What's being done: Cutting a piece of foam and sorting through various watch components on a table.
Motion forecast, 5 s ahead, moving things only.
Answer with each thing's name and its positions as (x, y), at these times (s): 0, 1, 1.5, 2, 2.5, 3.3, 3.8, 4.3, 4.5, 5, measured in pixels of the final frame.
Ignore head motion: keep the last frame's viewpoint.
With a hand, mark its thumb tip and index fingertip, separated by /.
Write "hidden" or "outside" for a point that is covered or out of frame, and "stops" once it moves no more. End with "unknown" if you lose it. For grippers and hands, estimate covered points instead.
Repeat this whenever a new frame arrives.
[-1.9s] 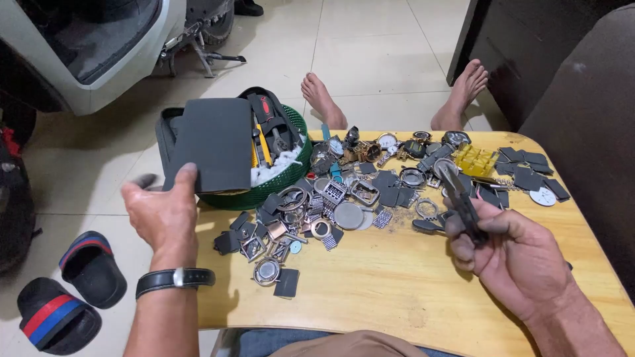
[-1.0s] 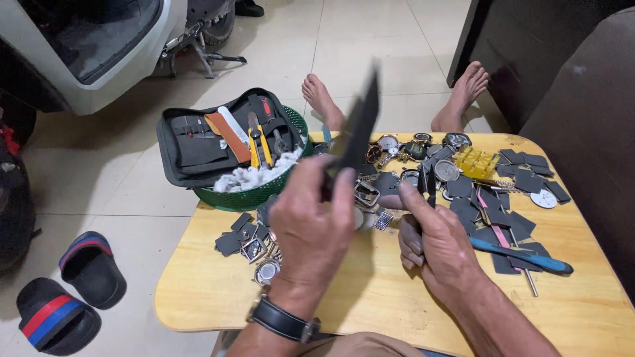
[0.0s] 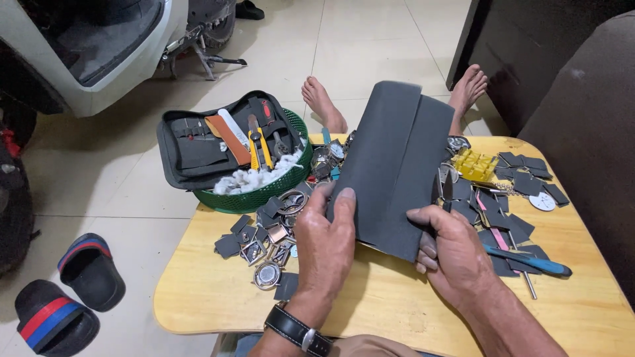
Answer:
large dark gray sandpaper sheet: (392, 171) (390, 145) (421, 135) (443, 137) (397, 166) (366, 162) (352, 158) stops
black thread snips: (444, 193) (451, 196) (443, 197) (440, 194) (451, 191) (451, 216) (423, 244) (414, 249) (407, 240) (408, 238)
left hand: (347, 196)/(343, 183) (327, 199)/(363, 213) (350, 201)/(362, 225) (355, 203)/(359, 199) (350, 203)/(341, 204) (380, 185)/(382, 189) (369, 178)/(376, 195) (361, 181)/(371, 200) (361, 183)/(368, 208) (379, 193)/(381, 204)
right hand: (418, 213)/(426, 227) (415, 198)/(415, 199) (403, 205)/(416, 191) (410, 199)/(411, 213) (414, 198)/(417, 205) (466, 183)/(435, 204) (427, 214)/(402, 240) (411, 216)/(394, 244) (401, 218)/(383, 239) (407, 227)/(388, 237)

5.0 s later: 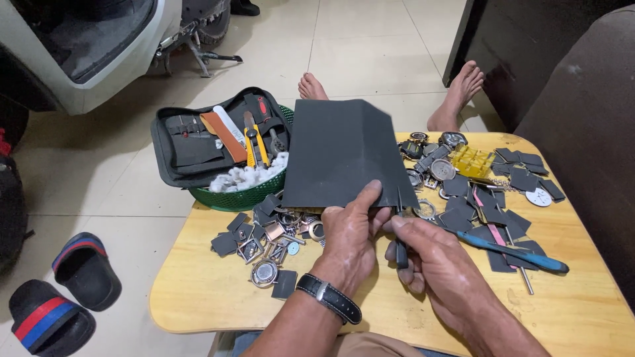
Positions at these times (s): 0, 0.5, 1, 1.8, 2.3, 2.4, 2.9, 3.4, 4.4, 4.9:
large dark gray sandpaper sheet: (345, 154) (344, 156) (345, 157) (350, 158) (353, 158) (353, 158) (356, 158) (357, 158) (362, 157) (365, 158)
black thread snips: (401, 232) (399, 234) (399, 235) (397, 222) (398, 216) (398, 216) (400, 210) (401, 208) (404, 197) (407, 191)
left hand: (372, 187)/(375, 198) (371, 188)/(374, 198) (371, 188)/(370, 203) (373, 192)/(374, 209) (374, 192)/(373, 213) (375, 192)/(371, 213) (377, 194)/(373, 213) (378, 195)/(380, 207) (380, 198)/(382, 209) (382, 201)/(382, 213)
right hand: (400, 221)/(381, 231) (400, 224)/(382, 238) (397, 224)/(379, 236) (395, 217)/(384, 230) (398, 222)/(389, 230) (399, 221)/(389, 229) (403, 216)/(395, 224) (402, 216)/(395, 222) (407, 204)/(400, 212) (412, 201)/(404, 204)

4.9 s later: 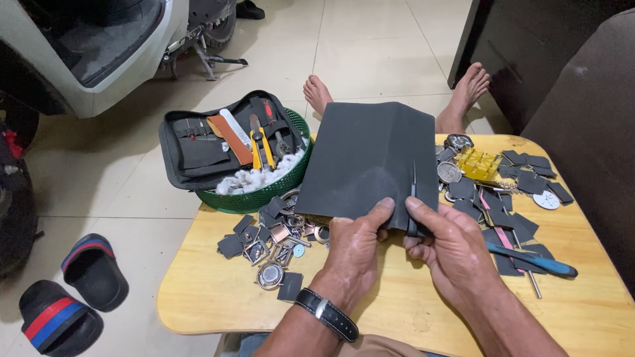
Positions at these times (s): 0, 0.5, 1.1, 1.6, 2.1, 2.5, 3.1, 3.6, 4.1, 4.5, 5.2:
large dark gray sandpaper sheet: (370, 163) (372, 162) (369, 164) (373, 161) (372, 159) (369, 163) (368, 163) (368, 165) (366, 165) (363, 167) (353, 164)
black thread snips: (413, 196) (412, 197) (404, 196) (412, 191) (409, 195) (411, 192) (411, 194) (411, 194) (410, 193) (408, 197) (409, 257)
left hand: (388, 206)/(387, 218) (388, 208)/(389, 213) (377, 202)/(380, 208) (384, 205)/(383, 219) (381, 205)/(383, 215) (379, 204)/(379, 210) (384, 210)/(384, 213) (382, 211)/(383, 214) (381, 207)/(381, 217) (379, 207)/(383, 210) (373, 201)/(371, 223)
right hand: (418, 206)/(409, 209) (417, 206)/(407, 209) (406, 225)/(402, 217) (410, 213)/(400, 203) (407, 221)/(403, 209) (413, 215)/(404, 209) (412, 210)/(406, 212) (412, 208)/(407, 208) (418, 188)/(406, 196) (420, 197)/(408, 204) (413, 249)/(411, 249)

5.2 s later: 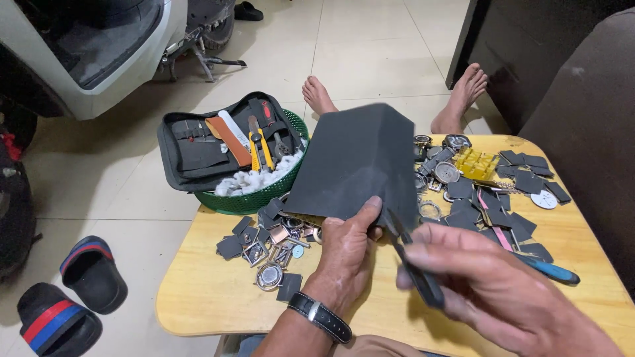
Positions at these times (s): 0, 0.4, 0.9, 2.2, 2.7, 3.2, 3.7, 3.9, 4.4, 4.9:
large dark gray sandpaper sheet: (355, 165) (359, 165) (361, 167) (364, 166) (369, 170) (368, 170) (369, 167) stops
black thread snips: (412, 258) (412, 226) (410, 214) (407, 208) (409, 197) (408, 198) (414, 193) (415, 193) (418, 189) (419, 186)
left hand: (375, 202)/(373, 224) (378, 203)/(379, 220) (377, 205)/(380, 213) (384, 210)/(388, 216) (383, 208)/(386, 223) (383, 209)/(387, 223) (389, 214)/(391, 230) (389, 214)/(393, 224) (389, 216)/(394, 231) (391, 218)/(393, 234)
right hand: (416, 250)/(413, 250) (422, 211)/(412, 220) (418, 210)/(405, 211) (408, 209)/(407, 207) (409, 206)/(409, 196) (409, 205)/(412, 199) (416, 196)/(423, 202) (416, 197)/(427, 201) (419, 191)/(428, 195) (422, 186)/(432, 192)

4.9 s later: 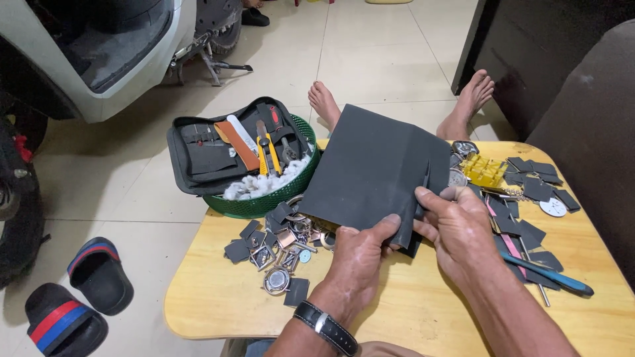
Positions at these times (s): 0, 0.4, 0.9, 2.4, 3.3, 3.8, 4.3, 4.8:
large dark gray sandpaper sheet: (378, 172) (380, 173) (379, 176) (361, 189) (350, 199) (229, 112) (236, 146) (236, 146)
black thread snips: (424, 189) (425, 185) (425, 183) (426, 174) (427, 179) (408, 199) (448, 192) (451, 194)
narrow dark gray sandpaper strip: hidden hidden hidden hidden (414, 225) (414, 225) (414, 225) (421, 202)
left hand: (395, 222)/(398, 238) (395, 225)/(395, 241) (395, 227)/(396, 242) (389, 245)/(379, 270) (382, 246)/(371, 270) (263, 137)/(257, 156) (353, 190)/(351, 202) (411, 220)/(397, 216)
right hand: (426, 190)/(436, 196) (427, 186)/(434, 188) (426, 185)/(441, 190) (427, 170)/(440, 177) (431, 167)/(444, 172) (405, 189)/(423, 191) (449, 201)/(470, 184) (455, 203)/(446, 209)

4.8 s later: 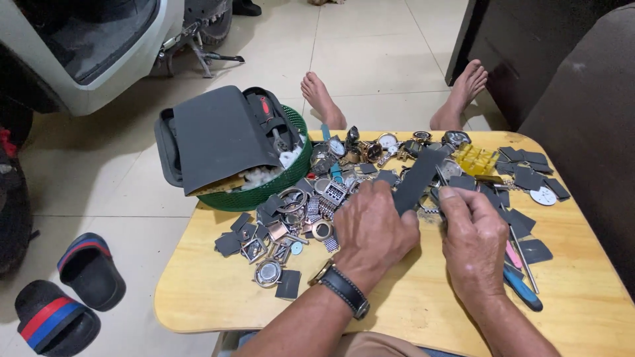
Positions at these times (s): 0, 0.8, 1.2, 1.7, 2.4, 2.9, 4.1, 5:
black thread snips: (443, 184) (428, 213) (423, 221) (423, 213) (422, 216) (422, 214) (416, 217) (426, 213)
narrow dark gray sandpaper strip: (412, 193) (382, 200) (394, 206) (396, 209) (396, 207) (396, 206) (397, 206) (378, 230)
left hand: (402, 212)/(389, 207) (378, 206)/(381, 193) (378, 208)/(380, 193) (382, 203)/(385, 208) (385, 210)/(387, 218) (384, 209)/(385, 219) (387, 217)/(387, 226) (380, 219)/(382, 218)
right hand: (446, 193)/(438, 200) (430, 197)/(411, 217) (418, 211)/(406, 231) (423, 208)/(412, 222) (421, 213)/(407, 223) (420, 211)/(409, 222) (413, 215)/(410, 230) (421, 197)/(421, 218)

